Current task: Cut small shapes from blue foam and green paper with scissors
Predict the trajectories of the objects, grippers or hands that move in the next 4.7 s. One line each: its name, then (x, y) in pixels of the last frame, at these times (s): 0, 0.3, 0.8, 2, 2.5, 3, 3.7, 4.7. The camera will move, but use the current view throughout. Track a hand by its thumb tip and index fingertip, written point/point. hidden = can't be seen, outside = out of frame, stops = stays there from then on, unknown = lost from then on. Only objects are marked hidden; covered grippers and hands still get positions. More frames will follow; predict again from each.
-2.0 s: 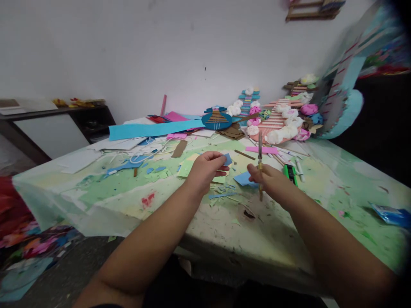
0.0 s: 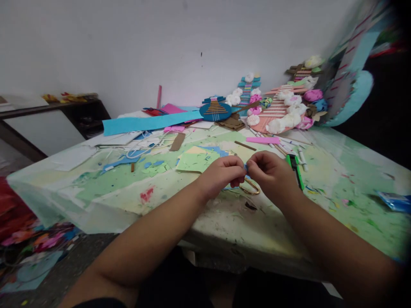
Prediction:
left hand: (244, 172)/(242, 175) (237, 165)/(231, 170) (238, 172)/(236, 176) (237, 168)/(236, 173) (236, 170)/(231, 171) (236, 170)/(232, 173) (237, 171)/(231, 170) (239, 173)/(233, 181)
right hand: (247, 163)/(251, 167) (244, 166)/(244, 161) (242, 170)/(244, 172) (241, 169)/(245, 167) (241, 169)/(242, 170) (239, 169)/(244, 169) (241, 170)/(242, 172) (241, 172)/(242, 165)

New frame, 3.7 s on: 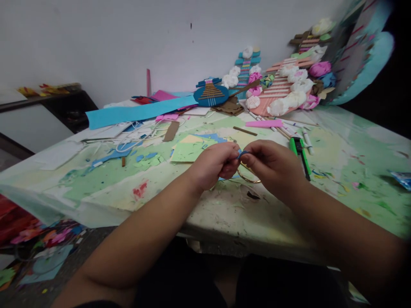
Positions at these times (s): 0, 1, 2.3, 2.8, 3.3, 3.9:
gold-handled scissors: (247, 173) (247, 173) (247, 173) (247, 173) (247, 173) (245, 163)
small blue foam piece: (241, 154) (241, 155) (242, 152) (244, 145) (238, 143) (236, 146)
left hand: (237, 158)/(230, 159) (240, 161)/(233, 170) (239, 157)/(233, 165) (241, 144)/(238, 144) (243, 146)/(240, 141) (240, 147)/(239, 148)
right hand: (242, 157)/(243, 160) (242, 159)/(243, 152) (241, 152)/(244, 157) (247, 146)/(246, 146) (241, 152)/(242, 149) (246, 166)/(255, 170)

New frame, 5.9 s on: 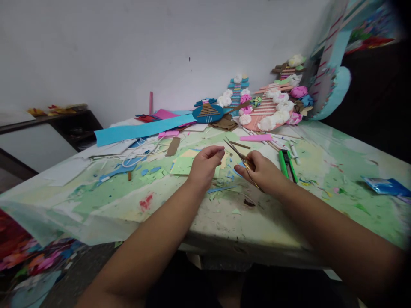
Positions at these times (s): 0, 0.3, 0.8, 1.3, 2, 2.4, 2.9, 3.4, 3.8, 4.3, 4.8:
gold-handled scissors: (245, 161) (241, 162) (241, 162) (242, 162) (245, 158) (249, 156) (241, 164) (240, 166) (239, 165) (242, 162) (251, 154)
small blue foam piece: (223, 151) (227, 152) (230, 155) (230, 154) (230, 155) (233, 162) (228, 154) (229, 155) (228, 154) (229, 154) (238, 165)
left hand: (226, 152)/(224, 148) (231, 156)/(228, 153) (231, 155)/(231, 158) (232, 156)/(232, 158) (232, 155)/(231, 155) (236, 160)/(233, 156) (229, 152)/(229, 154) (230, 154)/(230, 157) (230, 153)/(231, 156) (230, 153)/(229, 153) (239, 163)/(237, 163)
right hand: (235, 166)/(246, 165) (234, 172)/(244, 164) (235, 171)/(245, 167) (235, 172)/(245, 166) (237, 167)/(251, 166) (239, 159)/(245, 165) (230, 172)/(244, 169) (231, 173)/(241, 171) (232, 174)/(244, 171) (232, 171)/(248, 171) (239, 161)/(244, 161)

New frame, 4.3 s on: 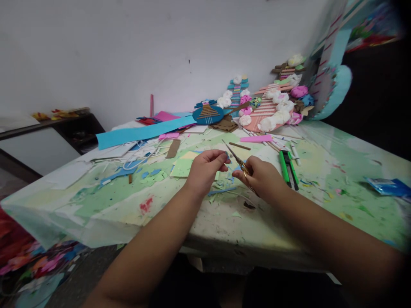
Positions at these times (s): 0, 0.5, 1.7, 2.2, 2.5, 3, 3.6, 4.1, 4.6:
gold-handled scissors: (241, 164) (251, 156) (253, 155) (239, 168) (239, 168) (239, 166) (240, 166) (238, 167) (252, 160)
small blue foam piece: (229, 156) (238, 167) (234, 166) (226, 155) (230, 157) (229, 157) (225, 155) (218, 157) (220, 158)
left hand: (229, 155)/(228, 155) (238, 165)/(237, 164) (235, 161)/(236, 164) (227, 154)/(225, 154) (230, 155)/(228, 156) (231, 156)/(230, 161) (229, 156)/(228, 162) (223, 161)/(226, 162) (221, 161)/(220, 162)
right hand: (232, 173)/(248, 173) (239, 163)/(244, 162) (239, 164)/(246, 163) (230, 176)/(244, 172) (230, 175)/(243, 172) (230, 173)/(243, 172) (231, 174)/(246, 171) (230, 176)/(246, 169) (239, 160)/(247, 167)

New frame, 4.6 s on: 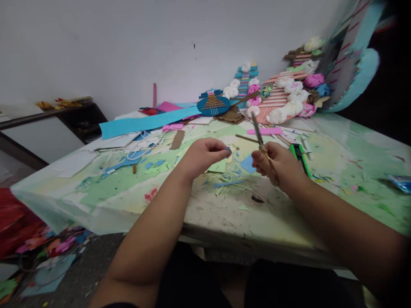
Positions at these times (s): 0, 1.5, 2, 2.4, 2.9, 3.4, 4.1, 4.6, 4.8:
gold-handled scissors: (263, 151) (248, 157) (248, 160) (247, 160) (241, 150) (250, 155) (248, 160) stops
small blue foam piece: (228, 150) (234, 145) (237, 146) (236, 146) (233, 144) (237, 145) (239, 148) stops
left hand: (230, 153)/(228, 154) (237, 147)/(237, 148) (241, 149)/(240, 152) (241, 148)/(239, 152) (237, 147)/(235, 148) (240, 147)/(238, 148) (241, 150)/(242, 153) stops
right hand: (250, 152)/(257, 159) (237, 169)/(254, 164) (237, 170)/(249, 163) (236, 168)/(244, 170) (242, 165)/(244, 155) (236, 172)/(249, 163) (233, 180)/(246, 167) (241, 166)/(249, 166) (242, 165)/(249, 166)

